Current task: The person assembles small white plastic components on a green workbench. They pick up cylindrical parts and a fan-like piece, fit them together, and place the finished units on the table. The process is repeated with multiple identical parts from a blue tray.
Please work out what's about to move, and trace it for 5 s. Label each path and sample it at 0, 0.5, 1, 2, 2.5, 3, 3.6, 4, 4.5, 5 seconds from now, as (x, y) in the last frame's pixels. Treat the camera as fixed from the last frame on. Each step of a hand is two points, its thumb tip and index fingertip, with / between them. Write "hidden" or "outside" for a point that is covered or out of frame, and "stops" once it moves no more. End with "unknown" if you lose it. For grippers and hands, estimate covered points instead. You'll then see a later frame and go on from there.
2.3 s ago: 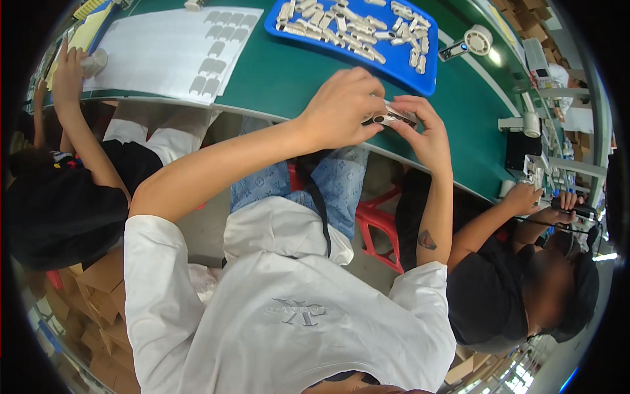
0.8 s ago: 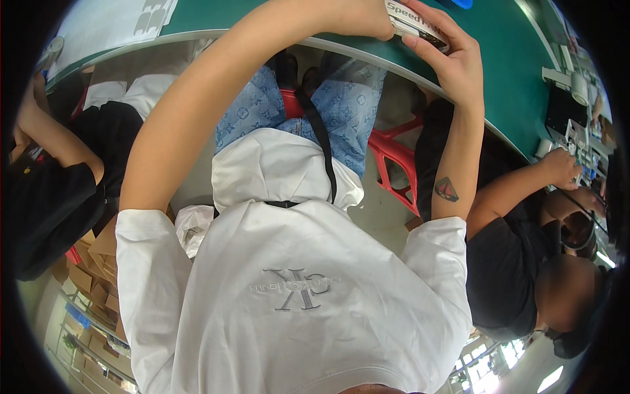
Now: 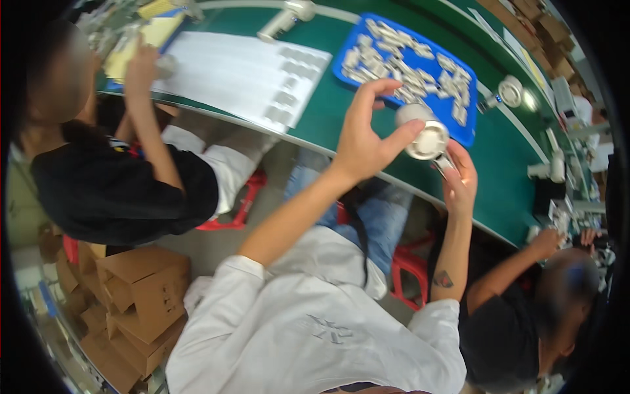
white handheld fan: (429, 144) (350, 45) (256, 8) (259, 17) stops
white handheld fan: hidden (523, 180) (523, 180) (432, 162) (405, 151) (407, 149) (412, 143) (408, 147) (415, 149) (387, 131)
small white handle cover: (445, 164) (345, 67) hidden hidden hidden hidden hidden hidden hidden hidden
small white handle cover: hidden hidden hidden (415, 106) (413, 79) (440, 126) (459, 160) (440, 154) (427, 152) (398, 137)
left hand: (421, 131)/(404, 90) (359, 64)/(338, 43) (256, 20)/(239, 6) (415, 106)/(423, 98) (427, 87)/(426, 83) (440, 129)/(440, 119) (426, 157)/(438, 129) (404, 158)/(414, 137) (410, 157)/(417, 140) (392, 148)/(403, 133)
right hand: (442, 166)/(441, 139) (369, 129)/(379, 97) (445, 162)/(454, 153) (413, 170)/(431, 144) (385, 162)/(397, 126) (427, 148)/(430, 127) (468, 164)/(448, 142) (440, 165)/(442, 152) (427, 160)/(429, 150) (405, 146)/(409, 146)

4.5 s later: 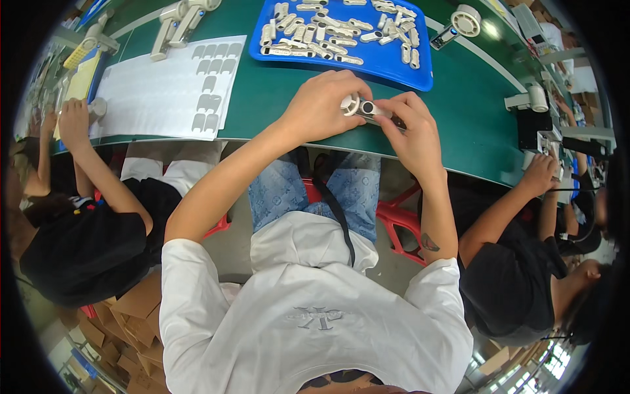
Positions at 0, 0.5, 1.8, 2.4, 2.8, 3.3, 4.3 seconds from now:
white handheld fan: (364, 108) (327, 98) (323, 129) (317, 139) (316, 139) (343, 137) (330, 127)
small white handle cover: (375, 109) (338, 102) (337, 137) (334, 141) (335, 139) (337, 136) (343, 130)
left hand: (358, 120)/(361, 99) (335, 115)/(342, 97) (325, 139)/(337, 115) (329, 146)/(337, 118) (325, 144)/(332, 116) (342, 145)/(349, 117) (334, 143)/(342, 107)
right hand: (378, 118)/(377, 107) (350, 110)/(354, 108) (339, 147)/(342, 111) (340, 154)/(341, 115) (338, 154)/(343, 114) (351, 149)/(355, 115) (348, 142)/(348, 110)

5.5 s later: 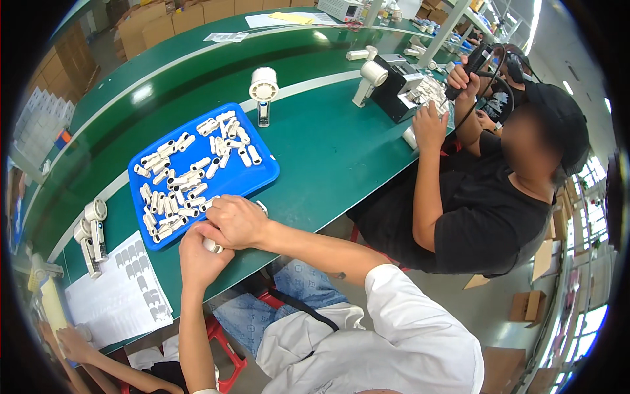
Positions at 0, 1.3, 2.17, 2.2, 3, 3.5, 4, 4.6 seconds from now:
white handheld fan: (226, 231) (247, 249) (247, 251) (248, 251) (244, 260) (233, 245) (193, 253) (68, 244)
small white handle cover: hidden (253, 253) (253, 255) (253, 255) (252, 261) (253, 242) (218, 253) hidden
left hand: (228, 248)/(214, 228) (246, 263)/(235, 241) (251, 259)/(239, 240) (250, 259)/(238, 238) (249, 263)/(236, 246) (225, 248)/(203, 222) (216, 256)/(193, 240) (78, 246)/(70, 253)
right hand: (201, 229)/(219, 224) (262, 257)/(244, 232) (260, 253)/(244, 234) (260, 253)/(244, 234) (263, 254)/(250, 239) (264, 249)/(252, 226) (243, 274)/(221, 247) (329, 196)/(321, 181)

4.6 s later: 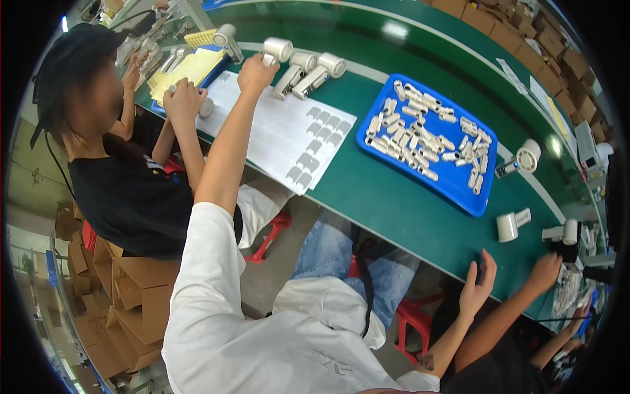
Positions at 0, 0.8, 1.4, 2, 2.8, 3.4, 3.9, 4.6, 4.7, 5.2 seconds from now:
white handheld fan: (273, 54) (271, 69) (271, 69) (271, 69) (271, 69) (271, 69) hidden hidden hidden hidden
white handheld fan: (512, 225) (510, 226) (509, 227) (406, 210) (405, 203) (442, 229) (442, 229) (412, 207) (409, 205) (401, 200)
small white handle cover: hidden hidden hidden hidden (392, 117) (445, 244) (430, 224) (416, 207) (414, 206) (403, 198)
left hand: (277, 65)/(261, 61) (110, 321)/(111, 321) (253, 307)/(255, 312) (362, 132)/(363, 125) (391, 120)/(391, 112) (433, 254)/(455, 225) (404, 321)/(433, 308) (403, 213)/(412, 196) (402, 213)/(410, 196) (393, 206)/(404, 191)
right hand: (475, 262)/(483, 248) (473, 208)/(490, 194) (512, 231)/(519, 215) (394, 220)/(416, 203) (419, 224)/(428, 203) (454, 248)/(449, 236) (439, 336)/(435, 312) (421, 216)/(422, 205) (419, 216)/(420, 205) (405, 215)/(409, 206)

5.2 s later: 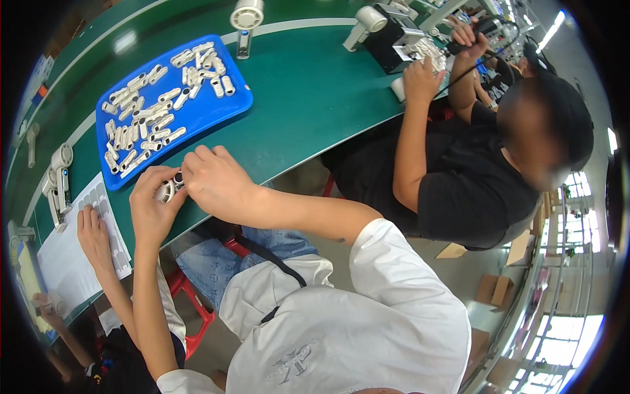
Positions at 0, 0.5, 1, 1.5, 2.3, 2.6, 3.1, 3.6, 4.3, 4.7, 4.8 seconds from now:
white handheld fan: (173, 186) (195, 198) (203, 202) (205, 198) (207, 194) (202, 192) (206, 190) (196, 157) (163, 157) (70, 142) (72, 140)
small white handle cover: (180, 178) (200, 197) (207, 205) (212, 201) (213, 197) (210, 191) (213, 192) (225, 155) (185, 163) (78, 149) hidden
left hand: (183, 192)/(174, 174) (197, 211)/(182, 194) (204, 212)/(190, 195) (207, 206)/(195, 188) (206, 202)/(195, 180) (208, 200)/(197, 180) (210, 200)/(197, 178) (161, 195)/(133, 168) (193, 193)/(159, 168) (85, 158)/(71, 155) (81, 155)/(68, 153)
right hand: (196, 186)/(191, 177) (212, 206)/(194, 181) (213, 214)/(196, 190) (223, 200)/(203, 177) (223, 195)/(203, 174) (222, 192)/(203, 173) (225, 189)/(204, 169) (228, 163)/(210, 155) (210, 194)/(184, 164) (309, 93)/(310, 74) (316, 89)/(322, 68)

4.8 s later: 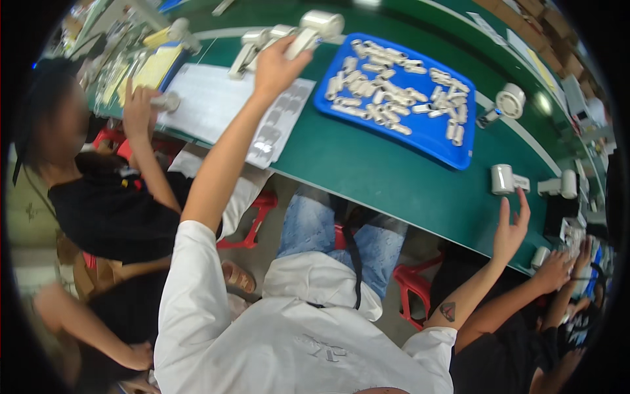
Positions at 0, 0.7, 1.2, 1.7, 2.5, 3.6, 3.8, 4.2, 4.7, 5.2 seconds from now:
white handheld fan: (311, 34) (299, 47) (299, 47) (299, 47) (299, 47) (299, 47) (299, 47) (299, 47) hidden hidden
white handheld fan: (508, 180) (475, 171) (375, 173) (371, 166) (405, 179) (388, 164) (385, 162) (384, 168) (399, 194) (398, 193)
small white handle cover: hidden hidden hidden (376, 92) (429, 182) (399, 164) (395, 165) (392, 166) (395, 198) (394, 195)
left hand: (310, 53)/(297, 39) (333, 77)/(334, 59) (366, 94)/(366, 89) (382, 98)/(381, 91) (410, 172)/(417, 164) (383, 175)/(393, 154) (382, 174)/(389, 155) (383, 174)/(390, 156) (382, 194)/(394, 180) (385, 192)/(392, 180)
right hand: (504, 199)/(519, 188) (462, 186)/(489, 156) (342, 183)/(358, 146) (381, 182)/(392, 161) (448, 181)/(430, 169) (403, 173)/(403, 159) (400, 174)/(400, 159) (400, 170)/(399, 164) (396, 204)/(400, 173) (396, 201)/(398, 173)

